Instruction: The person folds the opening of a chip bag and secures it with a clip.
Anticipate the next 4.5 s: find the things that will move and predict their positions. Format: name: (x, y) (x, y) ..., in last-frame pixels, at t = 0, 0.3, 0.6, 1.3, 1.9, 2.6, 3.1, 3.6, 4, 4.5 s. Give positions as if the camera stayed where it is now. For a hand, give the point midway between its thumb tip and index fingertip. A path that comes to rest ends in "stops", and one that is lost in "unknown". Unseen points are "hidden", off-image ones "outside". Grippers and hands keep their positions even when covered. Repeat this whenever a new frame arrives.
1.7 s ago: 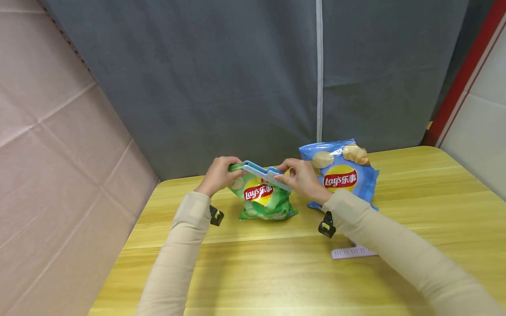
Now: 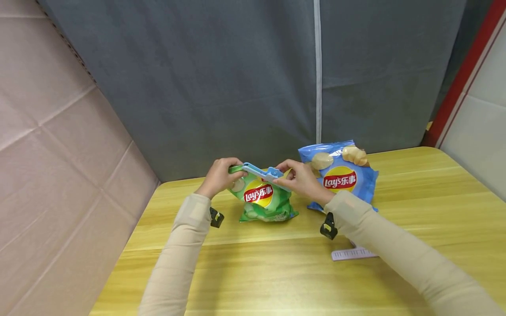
left hand: (245, 173) (245, 173) (245, 173) (245, 168) (244, 163) (239, 156) (241, 157) (251, 161) (262, 162) (280, 166)
right hand: (275, 177) (276, 178) (277, 179) (277, 178) (280, 177) (289, 177) (304, 181) (320, 184) (337, 187) (353, 190)

